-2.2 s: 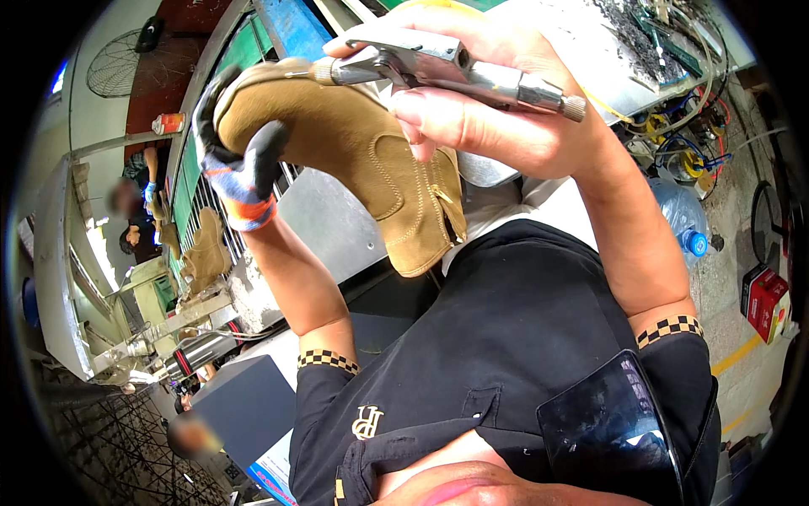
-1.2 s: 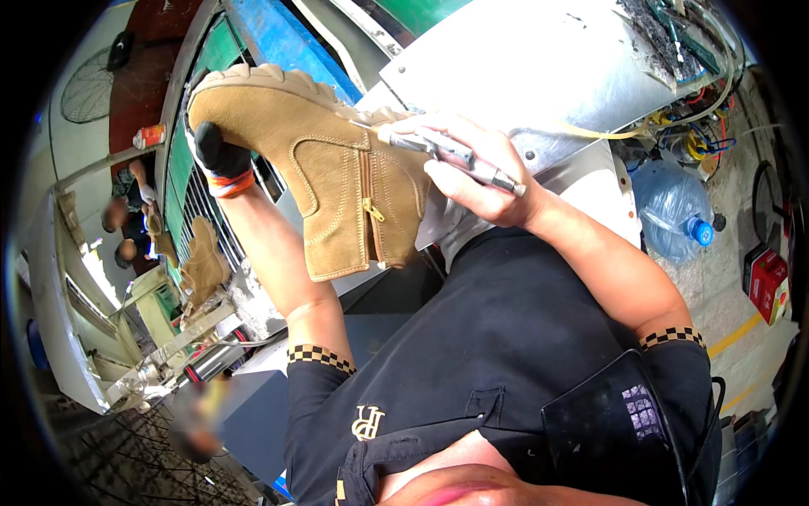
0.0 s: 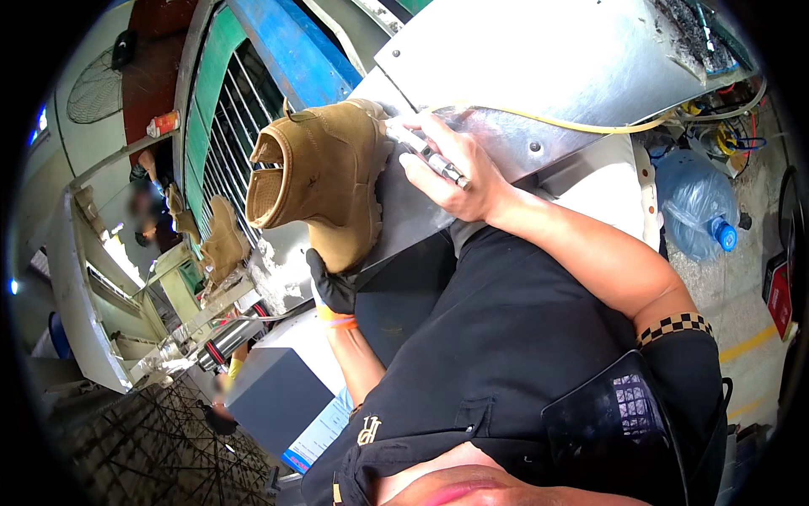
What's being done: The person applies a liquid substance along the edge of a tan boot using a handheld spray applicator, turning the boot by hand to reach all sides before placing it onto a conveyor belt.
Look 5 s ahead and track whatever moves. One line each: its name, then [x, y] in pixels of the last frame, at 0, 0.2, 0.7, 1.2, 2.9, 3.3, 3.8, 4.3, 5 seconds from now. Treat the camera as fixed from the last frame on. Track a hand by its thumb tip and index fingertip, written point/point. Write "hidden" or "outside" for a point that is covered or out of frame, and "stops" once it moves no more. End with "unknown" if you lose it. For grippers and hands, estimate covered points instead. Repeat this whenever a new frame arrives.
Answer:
metal spray applicator with yellow hose: [427, 153] [430, 158] [455, 172] [522, 192] outside outside outside outside outside
tan suede boot: [326, 177] [334, 179] [351, 150] [362, 152] [378, 142] [356, 125] hidden hidden hidden
tan suede boot: [222, 244] [222, 244] [222, 244] [222, 244] [222, 244] [222, 244] [222, 244] [222, 244] [231, 220]
left hand: [307, 255]/[323, 234] [334, 262]/[360, 243] [372, 235]/[431, 218] [390, 216]/[481, 205] [288, 195]/[267, 154] [282, 168]/[276, 149] unknown
right hand: [408, 164]/[399, 127] [415, 168]/[403, 128] [443, 183]/[426, 141] [504, 204]/[485, 172] [592, 19]/outside [586, 11]/outside outside outside outside

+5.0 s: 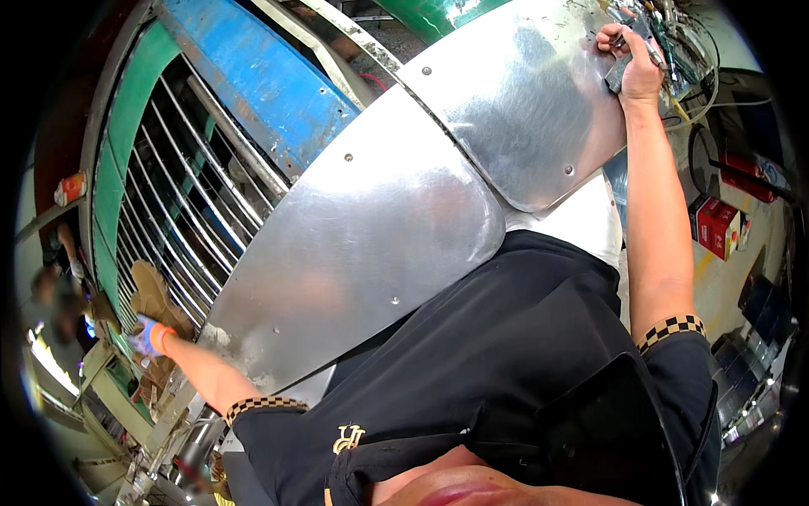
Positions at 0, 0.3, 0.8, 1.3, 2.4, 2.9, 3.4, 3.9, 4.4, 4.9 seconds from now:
metal spray applicator with yellow hose: [636, 38] [639, 38] [627, 34] [623, 32] [635, 133] [688, 137] [557, 149] [548, 188] [546, 191] [494, 191]
tan suede boot: [157, 307] [159, 309] [156, 302] [342, 290] [625, 297] [607, 263] [439, 203] [370, 210] [340, 221] [289, 217]
left hand: [138, 311]/[131, 338] [138, 319]/[140, 345] [149, 302]/[154, 318] [346, 355]/[327, 342] [323, 317]/[114, 190] [271, 108]/[171, 13] [173, 118]/[173, 49] [138, 161]/[205, 77] [183, 236]/[214, 164] [243, 296]/[248, 260]
right hand: [626, 31]/[613, 22] [630, 31]/[620, 16] [614, 29]/[604, 24] [607, 25]/[599, 8] [631, 162]/[603, 105] [673, 167]/[703, 75] [553, 184]/[507, 120] [544, 211]/[510, 161] [542, 207]/[514, 167] [490, 205]/[467, 167]

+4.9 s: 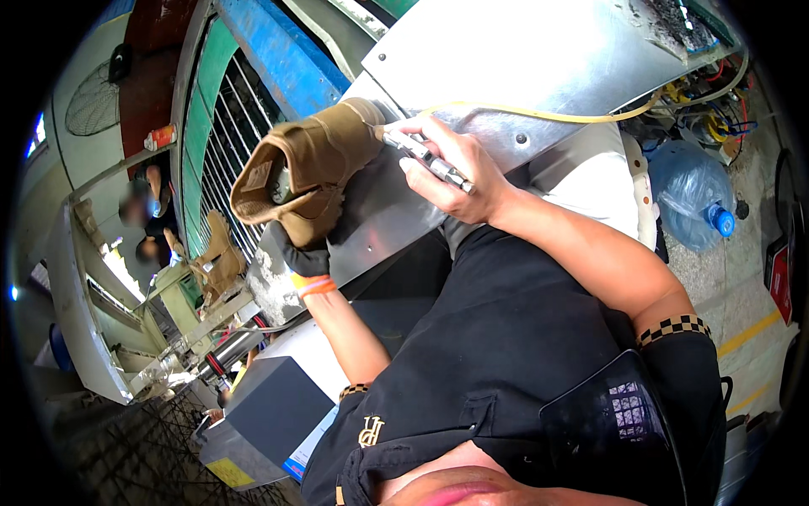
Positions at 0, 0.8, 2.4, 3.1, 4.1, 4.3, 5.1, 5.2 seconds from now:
metal spray applicator with yellow hose: [423, 156] [422, 184] [492, 166] outside outside outside outside [438, 7]
tan suede boot: [310, 171] [332, 171] [344, 213] [355, 231] outside outside hidden hidden
left hand: [272, 225]/[285, 201] [346, 249]/[394, 225] [412, 161]/[464, 141] [277, 276]/[279, 243] unknown
right hand: [412, 168]/[397, 135] [409, 196]/[395, 161] [475, 184]/[457, 141] outside outside outside [460, 5]/outside [421, 20]/[419, 27]

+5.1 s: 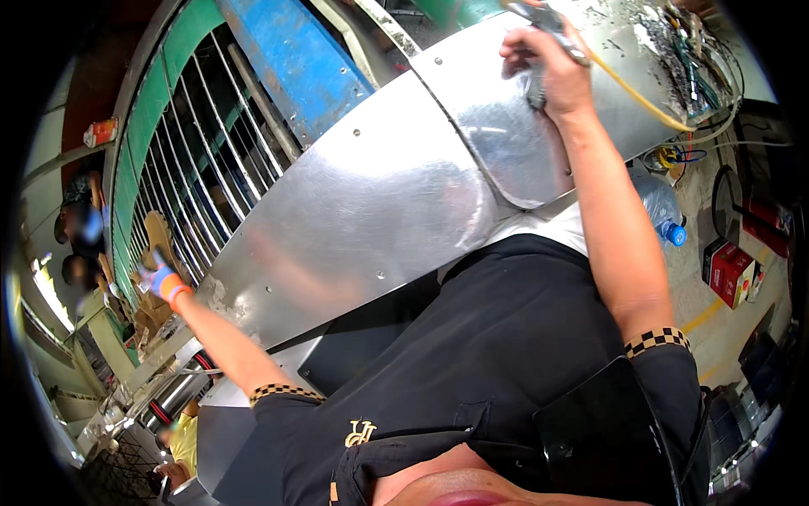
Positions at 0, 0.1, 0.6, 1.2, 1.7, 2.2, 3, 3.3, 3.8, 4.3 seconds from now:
metal spray applicator with yellow hose: [549, 25] [507, 30] [502, 34] [483, 30] [475, 30] [642, 84] [649, 122] [547, 101] [524, 171] [526, 185]
tan suede boot: [159, 250] [159, 250] [165, 263] [191, 235] [330, 281] [368, 323] [419, 199] [386, 173] [365, 166] [357, 175]
left hand: [153, 250]/[140, 263] [140, 268]/[131, 286] [144, 257]/[153, 264] [177, 280]/[201, 287] [357, 337]/[319, 310] [301, 261]/[214, 248] [289, 87]/[188, 3] [253, 83]/outside [185, 100]/[267, 37] [187, 118]/[239, 71]
right hand: [529, 36]/[519, 27] [488, 37]/[475, 42] [468, 35]/[460, 44] [455, 34]/[445, 7] [452, 58]/[434, 38] [630, 85]/[623, 71] [613, 175]/outside [528, 124]/[475, 36] [514, 194]/[477, 135] [521, 205]/[487, 157]

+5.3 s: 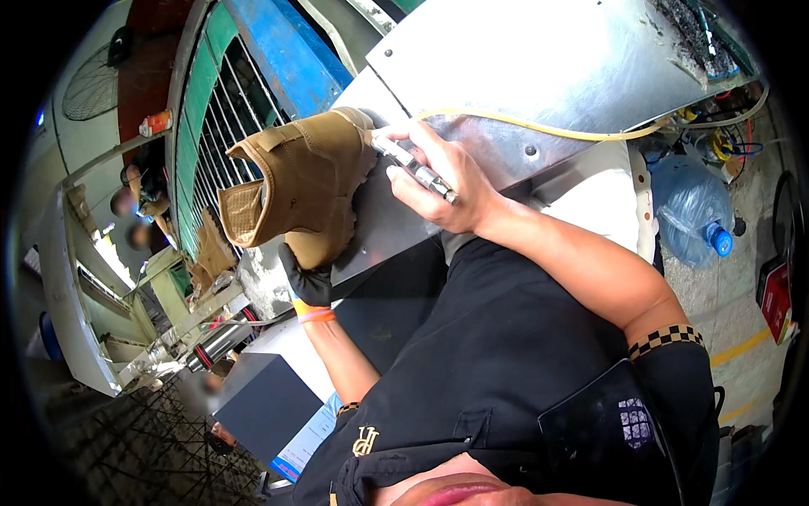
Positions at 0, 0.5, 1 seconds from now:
metal spray applicator with yellow hose: [412, 164] [424, 180] [451, 194]
tan suede boot: [303, 183] [321, 184] [338, 172]
left hand: [278, 249]/[292, 230] [328, 268]/[366, 254] [360, 249]/[429, 233]
right hand: [397, 178]/[388, 139] [411, 194]/[399, 148] [440, 209]/[422, 172]

